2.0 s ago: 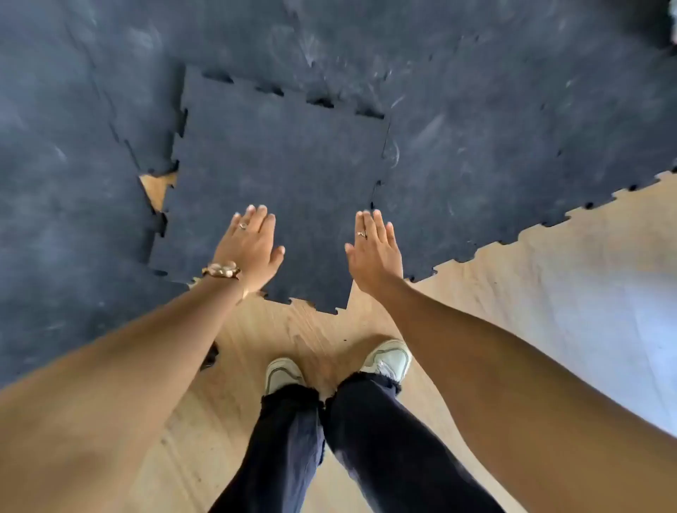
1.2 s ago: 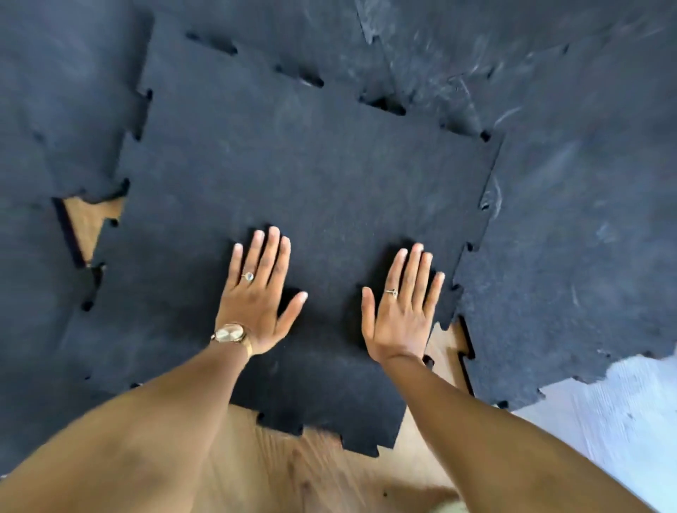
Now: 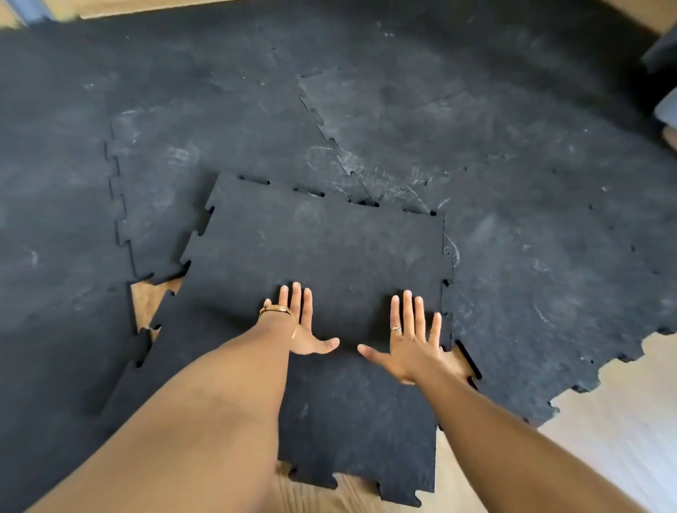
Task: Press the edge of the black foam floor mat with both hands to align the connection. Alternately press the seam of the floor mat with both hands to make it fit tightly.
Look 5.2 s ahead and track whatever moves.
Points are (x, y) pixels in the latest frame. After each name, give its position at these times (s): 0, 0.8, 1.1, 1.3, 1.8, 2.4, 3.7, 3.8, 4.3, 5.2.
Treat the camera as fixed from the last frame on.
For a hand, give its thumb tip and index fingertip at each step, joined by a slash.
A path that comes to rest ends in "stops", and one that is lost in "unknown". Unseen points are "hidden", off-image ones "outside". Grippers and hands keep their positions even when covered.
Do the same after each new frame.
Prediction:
black interlocking foam mat tile: (309, 301) (308, 320) (310, 326) (323, 336) (327, 360) (300, 378) (315, 375) (290, 364) (291, 358) (304, 339)
left hand: (335, 343)/(304, 293) (236, 317)/(157, 307) (226, 341)/(147, 307) (226, 366)/(152, 327) (223, 407)/(165, 398) (208, 455)/(149, 475) (292, 386)/(261, 365) (335, 359)/(315, 333) (389, 318)/(376, 284) (389, 317)/(377, 283)
right hand: (359, 343)/(400, 297) (361, 382)/(453, 356) (382, 379)/(458, 362) (407, 358)/(448, 361) (458, 325)/(477, 324) (424, 324)/(440, 327) (454, 319)/(507, 298) (444, 346)/(488, 337) (431, 335)/(468, 321) (443, 313)/(466, 284)

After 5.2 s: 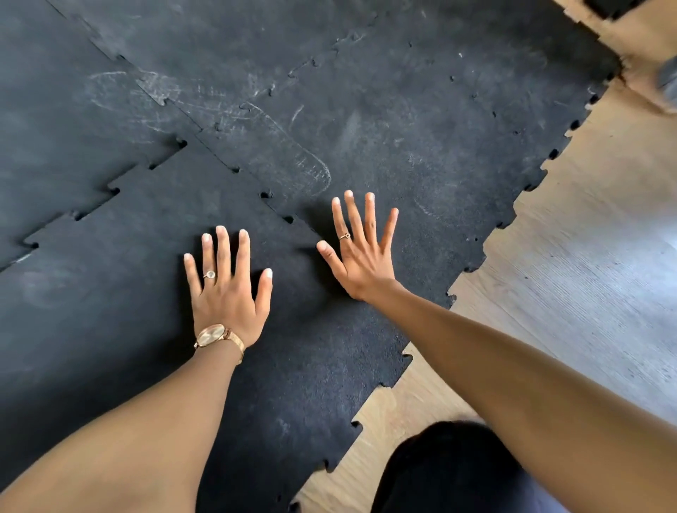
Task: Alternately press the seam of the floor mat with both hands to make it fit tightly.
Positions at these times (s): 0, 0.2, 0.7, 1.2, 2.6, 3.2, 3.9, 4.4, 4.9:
black interlocking foam mat tile: (161, 338) (164, 341) (163, 347) (163, 356) (167, 357) (165, 349) (170, 347) (172, 351) (160, 340)
left hand: (263, 272)/(238, 236) (263, 270)/(238, 234) (264, 272)/(240, 237) (259, 267)/(237, 238) (151, 271)/(94, 260) (152, 270)/(98, 260) (157, 274)/(103, 263) (156, 273)/(102, 263) (135, 283)/(89, 276)
right hand: (322, 244)/(340, 203) (336, 182)/(370, 140) (353, 185)/(380, 164) (266, 196)/(267, 161) (182, 169)/(201, 126) (88, 73)/(101, 24) (108, 127)/(110, 81) outside (40, 156)/(56, 110)

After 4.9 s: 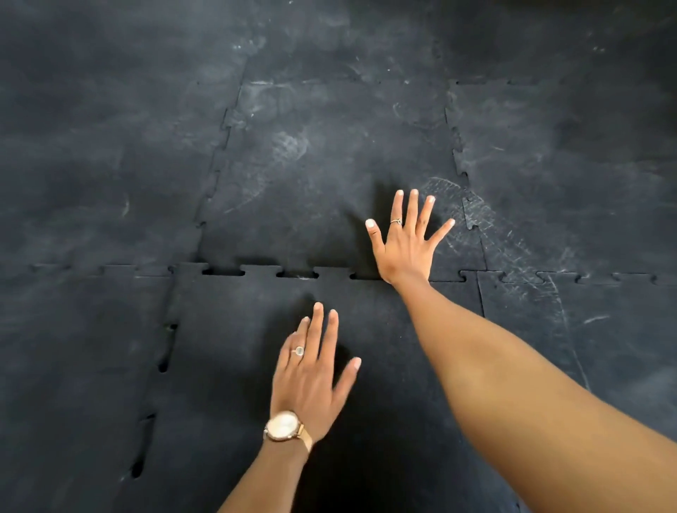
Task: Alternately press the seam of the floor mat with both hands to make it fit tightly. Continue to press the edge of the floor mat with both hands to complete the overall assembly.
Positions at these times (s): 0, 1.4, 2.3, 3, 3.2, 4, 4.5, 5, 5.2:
left hand: (350, 359)/(326, 320) (305, 359)/(278, 315) (205, 374)/(168, 350) (205, 371)/(161, 349) (205, 372)/(157, 349) (207, 373)/(163, 353) (203, 374)/(157, 353) (205, 374)/(161, 352) (156, 382)/(128, 346)
right hand: (370, 220)/(403, 193) (177, 182)/(209, 134) (197, 233)/(213, 211) (129, 268)/(146, 225) (49, 256)/(71, 198) (271, 363)/(293, 318) (265, 361)/(287, 315) (239, 453)/(275, 404) (236, 456)/(273, 406)

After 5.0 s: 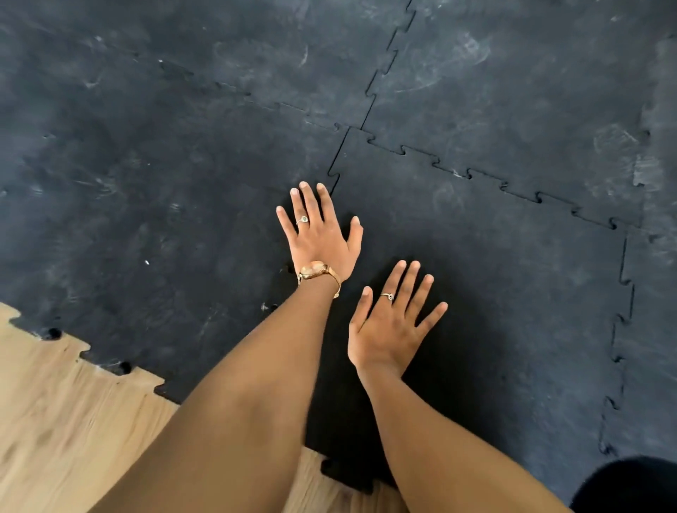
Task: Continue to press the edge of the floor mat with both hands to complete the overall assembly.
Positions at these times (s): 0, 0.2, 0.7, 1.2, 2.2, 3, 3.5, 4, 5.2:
left hand: (354, 221)/(318, 193) (328, 205)/(305, 172) (383, 188)/(371, 141) (343, 225)/(316, 187) (333, 257)/(310, 203) (294, 342)/(250, 309) (333, 255)/(309, 204) (341, 282)/(335, 233) (343, 292)/(342, 239)

